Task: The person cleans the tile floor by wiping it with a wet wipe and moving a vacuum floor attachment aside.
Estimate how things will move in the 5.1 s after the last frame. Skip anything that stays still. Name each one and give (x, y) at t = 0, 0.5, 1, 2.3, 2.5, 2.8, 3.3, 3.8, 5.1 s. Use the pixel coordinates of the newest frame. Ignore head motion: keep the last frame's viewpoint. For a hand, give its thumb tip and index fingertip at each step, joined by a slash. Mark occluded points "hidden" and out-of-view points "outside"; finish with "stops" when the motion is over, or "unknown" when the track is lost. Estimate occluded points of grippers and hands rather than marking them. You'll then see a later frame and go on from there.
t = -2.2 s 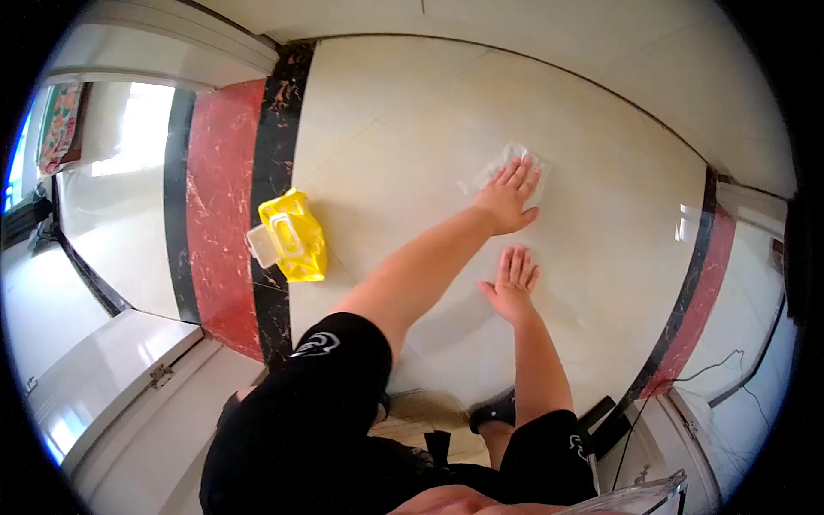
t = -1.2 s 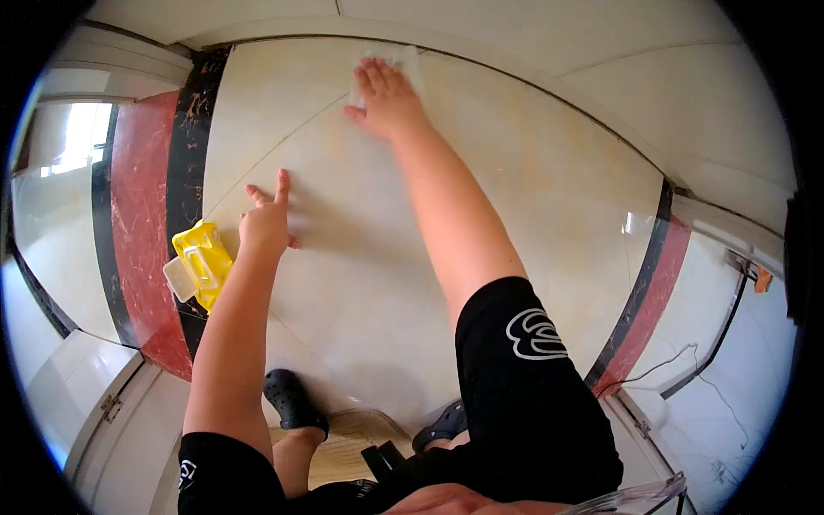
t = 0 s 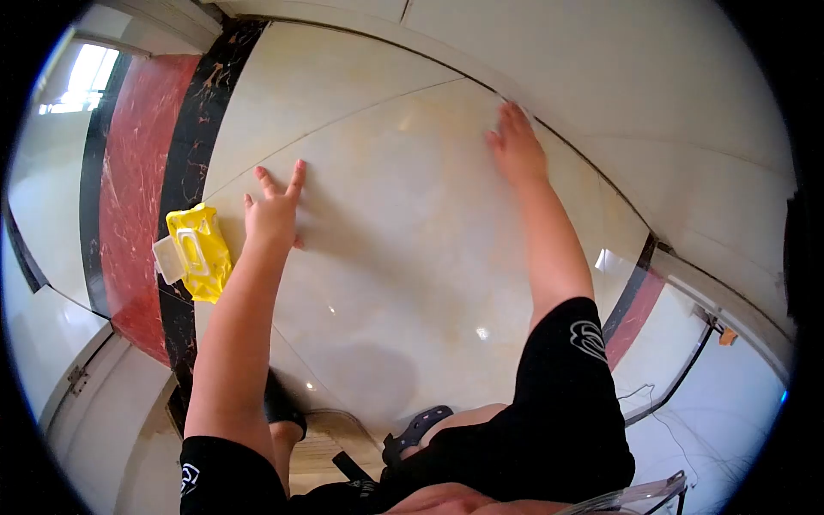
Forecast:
white wet wipe: (512, 116) (434, 77) (587, 175) (591, 265) (529, 228) (486, 221) (589, 225) (604, 270) (579, 330)
left hand: (290, 243)/(298, 162) (288, 244)/(298, 157) (282, 245)/(291, 152) (274, 232)/(277, 156) (276, 236)/(282, 163) (350, 256)/(375, 197) (426, 275)/(464, 229) (418, 271)/(459, 225) (410, 258)/(461, 211)
right hand: (491, 133)/(506, 106) (401, 97)/(417, 69) (568, 171)/(581, 161) (573, 257)/(594, 252) (495, 248)/(521, 219) (465, 239)/(489, 202) (565, 217)/(589, 211) (590, 262)/(606, 258) (552, 321)/(580, 318)

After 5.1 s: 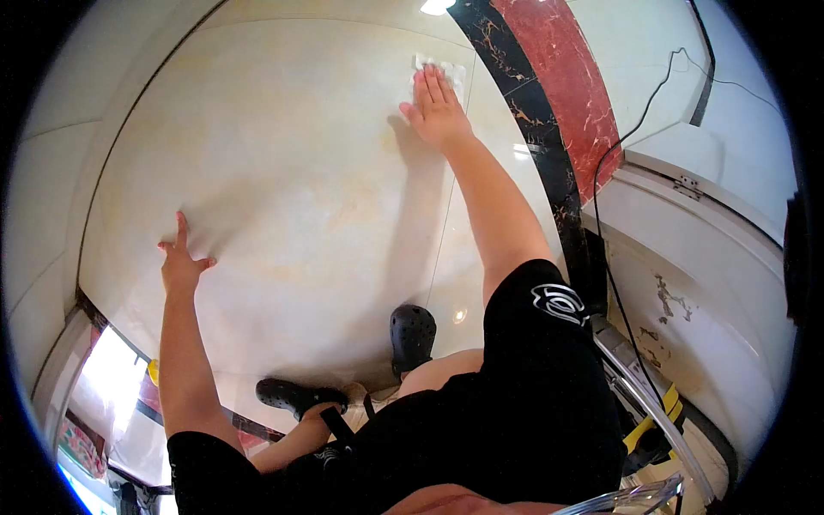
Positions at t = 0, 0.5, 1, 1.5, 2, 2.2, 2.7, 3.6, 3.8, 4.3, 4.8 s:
white wet wipe: (439, 81) (418, 95) (394, 148) (417, 107) (392, 130) (376, 121) (321, 138) (350, 111) (349, 110) (346, 112) (372, 54)
left hand: (207, 264)/(177, 212) (207, 265)/(176, 213) (207, 265)/(175, 209) (207, 266)/(174, 210) (208, 265)/(176, 209) (209, 265)/(175, 208) (262, 266)/(269, 204) (261, 268)/(269, 204) unknown
right hand: (394, 116)/(415, 73) (385, 124)/(403, 83) (378, 175)/(385, 136) (385, 142)/(400, 107) (373, 163)/(378, 124) (348, 158)/(357, 119) (318, 169)/(320, 131) (330, 151)/(330, 111) (328, 149)/(330, 110) (330, 149)/(330, 109) (343, 82)/(355, 47)

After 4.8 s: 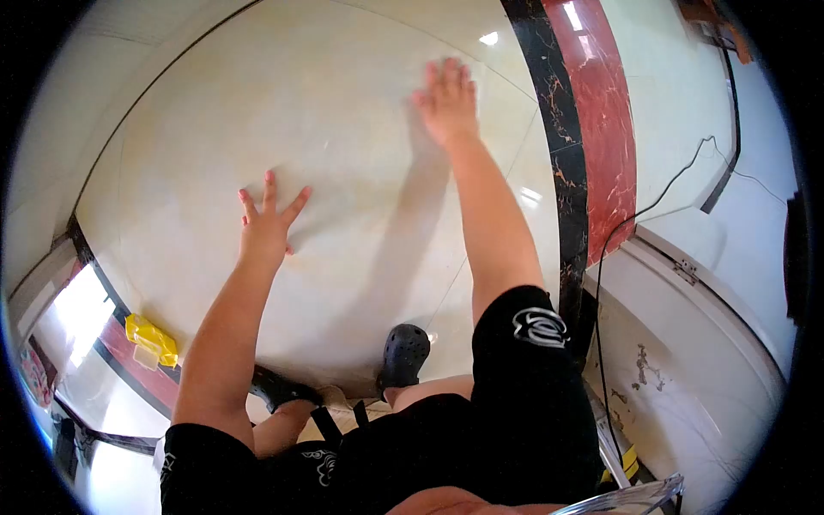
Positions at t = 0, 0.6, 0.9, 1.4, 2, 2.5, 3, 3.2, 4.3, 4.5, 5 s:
white wet wipe: (448, 77) (492, 82) (515, 209) (459, 219) (497, 221) (434, 236) (564, 251) (555, 238) (509, 178) (584, 226) (333, 83)
right hand: (412, 95)/(434, 64) (452, 98)/(482, 72) (492, 231)/(509, 199) (439, 253)/(455, 212) (473, 245)/(490, 213) (416, 279)/(422, 238) (552, 225)/(565, 240) (533, 226)/(552, 230) (482, 195)/(507, 168) (582, 201)/(591, 216) (314, 135)/(315, 92)

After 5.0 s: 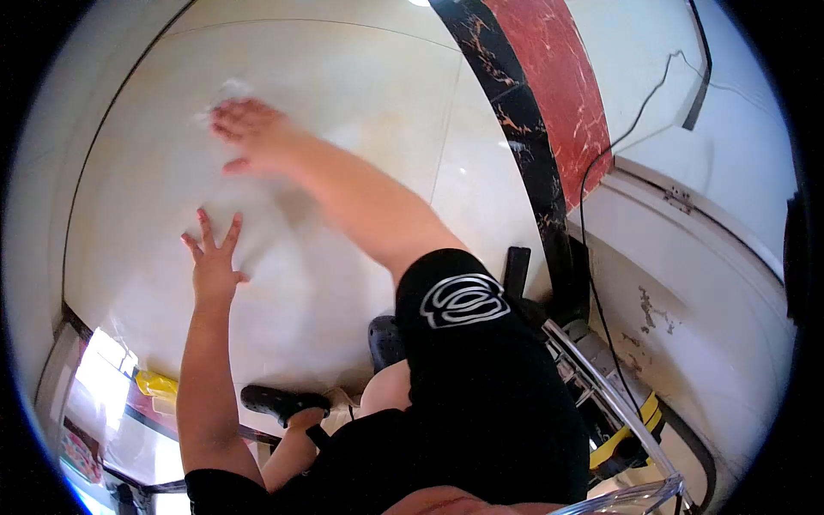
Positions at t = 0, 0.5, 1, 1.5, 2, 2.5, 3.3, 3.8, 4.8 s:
white wet wipe: (229, 109) (485, 36) (306, 13) outside (240, 18) (115, 198) (120, 284) (101, 241) (153, 329)
left hand: (231, 282)/(235, 214) (239, 284)/(238, 216) (231, 282)/(238, 217) (237, 279)/(242, 216) (224, 272)/(242, 216) (244, 262)/(252, 219) (253, 204)/(232, 193) (265, 229)/(245, 195) (270, 206)/(258, 183)
right hand: (228, 166)/(215, 125) (449, 14)/(483, 20) (279, 47)/(296, 7) (221, 27)/outside (219, 52)/(231, 13) (130, 229)/(113, 195) (148, 311)/(122, 290) (123, 271)/(100, 246) (180, 339)/(156, 328)

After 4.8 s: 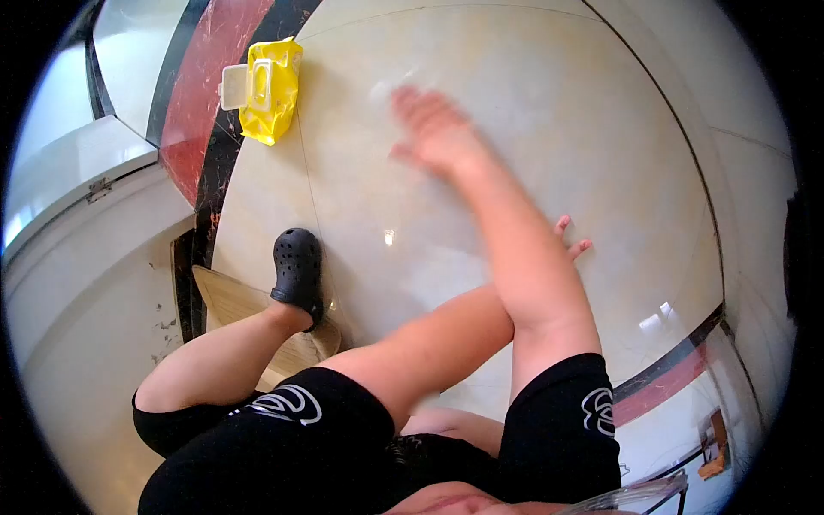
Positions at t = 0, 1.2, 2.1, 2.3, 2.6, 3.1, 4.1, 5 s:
white wet wipe: (402, 95) (533, 139) (547, 330) (564, 388) (513, 353) (522, 362) (508, 282) (646, 237)
left hand: (565, 294)/(577, 273) (535, 278)/(563, 267) (500, 261)/(570, 265) (504, 253)/(571, 262) (505, 254)/(575, 264) (504, 252)/(574, 262) (521, 246)/(581, 250) (520, 191)/(594, 167)
right hand: (395, 148)/(401, 97) (506, 178)/(525, 134) (513, 338)/(546, 321) (544, 372)/(566, 376) (476, 364)/(506, 348) (486, 362)/(519, 352) (467, 317)/(494, 291) (614, 242)/(643, 226)

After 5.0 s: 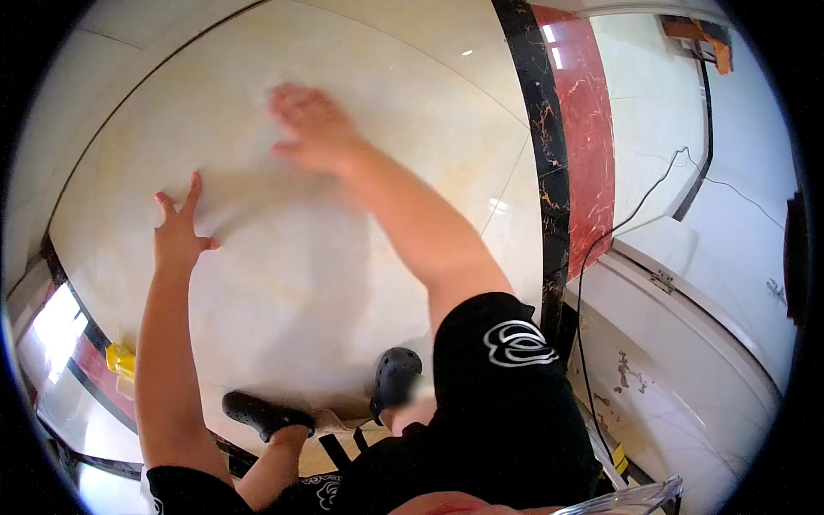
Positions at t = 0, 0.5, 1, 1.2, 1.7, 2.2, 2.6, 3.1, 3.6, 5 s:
white wet wipe: (287, 99) (530, 79) outside outside (208, 61) outside (237, 40) (303, 41) (313, 25) (219, 87)
left hand: (208, 246)/(195, 169) (241, 220)/(179, 169) (245, 224)/(184, 172) (244, 226)/(184, 173) (244, 226)/(184, 172) (244, 223)/(185, 173) stops
right hand: (276, 150)/(274, 102) (504, 70)/(529, 71) outside outside (195, 111)/(203, 58) (343, 8)/outside (226, 86)/(238, 38) (288, 90)/(298, 39) (288, 68)/(303, 27) (278, 39)/(267, 25)

